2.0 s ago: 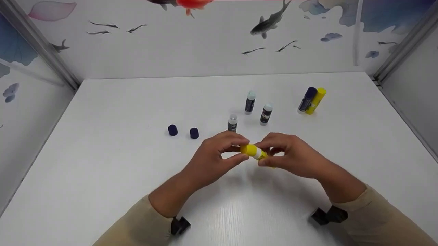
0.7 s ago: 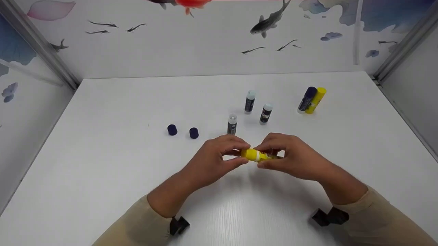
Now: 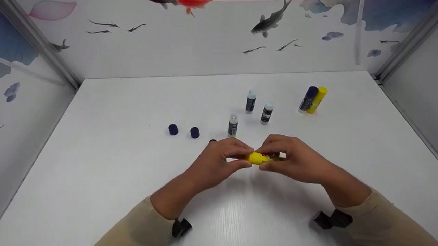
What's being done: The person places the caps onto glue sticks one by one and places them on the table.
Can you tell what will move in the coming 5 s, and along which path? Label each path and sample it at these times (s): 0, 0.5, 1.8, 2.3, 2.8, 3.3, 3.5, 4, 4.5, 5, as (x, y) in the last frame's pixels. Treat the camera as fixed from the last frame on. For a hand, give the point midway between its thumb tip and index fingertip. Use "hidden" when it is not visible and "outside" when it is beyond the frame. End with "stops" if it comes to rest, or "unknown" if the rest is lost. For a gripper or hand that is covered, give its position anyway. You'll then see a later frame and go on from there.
yellow glue stick cap: (255, 158) (256, 159) (265, 147) (273, 135) (294, 110) (321, 88) (326, 84) (337, 81) (340, 82) (339, 85)
yellow glue stick: (268, 159) (269, 160) (281, 151) (287, 141) (304, 125) (323, 108) (327, 104) (333, 100) stops
left hand: (256, 159) (257, 160) (264, 149) (256, 144) (246, 139) (232, 136) (226, 134) (216, 130) (206, 124) (197, 121)
right hand: (258, 164) (259, 164) (270, 154) (278, 142) (296, 118) (318, 96) (324, 92) (333, 87) stops

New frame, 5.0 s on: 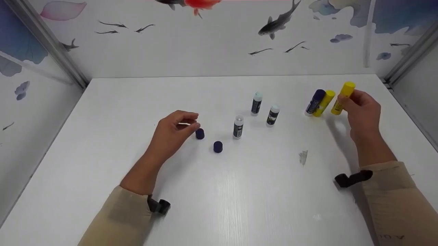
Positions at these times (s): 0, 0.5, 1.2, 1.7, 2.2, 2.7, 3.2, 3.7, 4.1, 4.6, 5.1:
yellow glue stick cap: (348, 89) (343, 94) (339, 97) stops
yellow glue stick: (339, 105) (333, 107) (329, 109) stops
left hand: (202, 122) (196, 120) (192, 119) (187, 121) (184, 126) (185, 129) (185, 129) (185, 128) (185, 126) (188, 124) (193, 125)
right hand: (343, 92) (337, 97) (333, 101) (333, 101) (333, 101) (333, 102) (334, 101) (338, 100) (343, 100) (351, 97) (352, 93)

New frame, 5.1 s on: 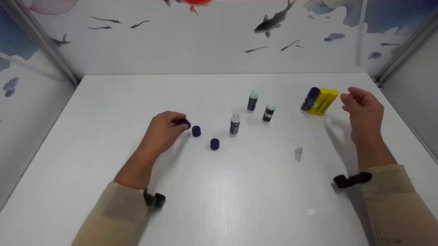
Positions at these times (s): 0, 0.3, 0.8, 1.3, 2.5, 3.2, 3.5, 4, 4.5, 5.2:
navy glue stick cap: (185, 124) (186, 124) (190, 124) (192, 125) (196, 125) (201, 126) (202, 127) (204, 127) (206, 128) (209, 128)
left hand: (190, 122) (191, 123) (193, 123) (196, 124) (200, 125) (205, 127) (206, 127) (208, 128) (209, 129) (212, 130)
right hand: (346, 91) (341, 90) (328, 93) (307, 97) (276, 104) (271, 110) (270, 111) (270, 112) (272, 111) (268, 113)

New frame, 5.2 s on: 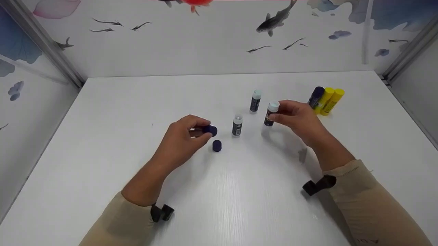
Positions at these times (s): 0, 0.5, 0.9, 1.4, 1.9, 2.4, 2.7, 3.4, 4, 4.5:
navy glue stick cap: (211, 131) (214, 131) (215, 132) (217, 132) (220, 134) (224, 137) (225, 137) (229, 138) (233, 142) (235, 145)
glue stick with dark label: (271, 115) (267, 118) (265, 121) (262, 124) (260, 128) (258, 132) (257, 134) (254, 143) (252, 148) (253, 150)
left hand: (214, 132) (217, 133) (218, 134) (220, 134) (224, 136) (227, 140) (227, 140) (231, 141) (235, 145) (237, 148)
right hand: (271, 114) (266, 117) (264, 120) (261, 123) (258, 127) (255, 131) (254, 134) (249, 144) (247, 150) (247, 154)

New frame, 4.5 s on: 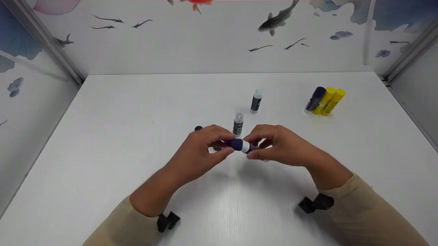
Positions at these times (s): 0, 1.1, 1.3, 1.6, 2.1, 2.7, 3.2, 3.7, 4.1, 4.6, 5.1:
navy glue stick cap: (236, 144) (239, 149) (240, 150) (240, 150) (242, 151) (243, 151) (248, 151) (258, 141) (267, 129) (300, 96) (323, 78)
glue stick with dark label: (254, 149) (253, 151) (253, 152) (253, 152) (255, 151) (257, 151) (262, 151) (273, 143) (279, 135) (300, 112) (319, 97)
left hand: (238, 147) (241, 151) (242, 153) (242, 153) (243, 152) (244, 153) (250, 154) (255, 143) (249, 139) (243, 136) (238, 135)
right hand: (248, 153) (247, 157) (247, 158) (247, 158) (246, 157) (247, 157) (251, 157) (264, 148) (273, 138) (299, 108) (320, 90)

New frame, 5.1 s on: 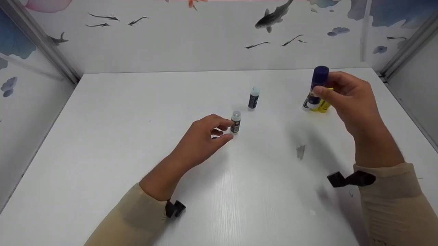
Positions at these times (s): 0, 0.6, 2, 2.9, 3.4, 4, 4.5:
navy glue stick cap: (320, 74) (350, 68) (355, 85) (349, 92) stops
glue stick with dark label: (315, 94) (341, 87) (344, 98) (339, 102) stops
left hand: (235, 133) (231, 134) (226, 134) (223, 139) (224, 141) stops
right hand: (317, 87) (343, 77) (347, 91) (342, 97) stops

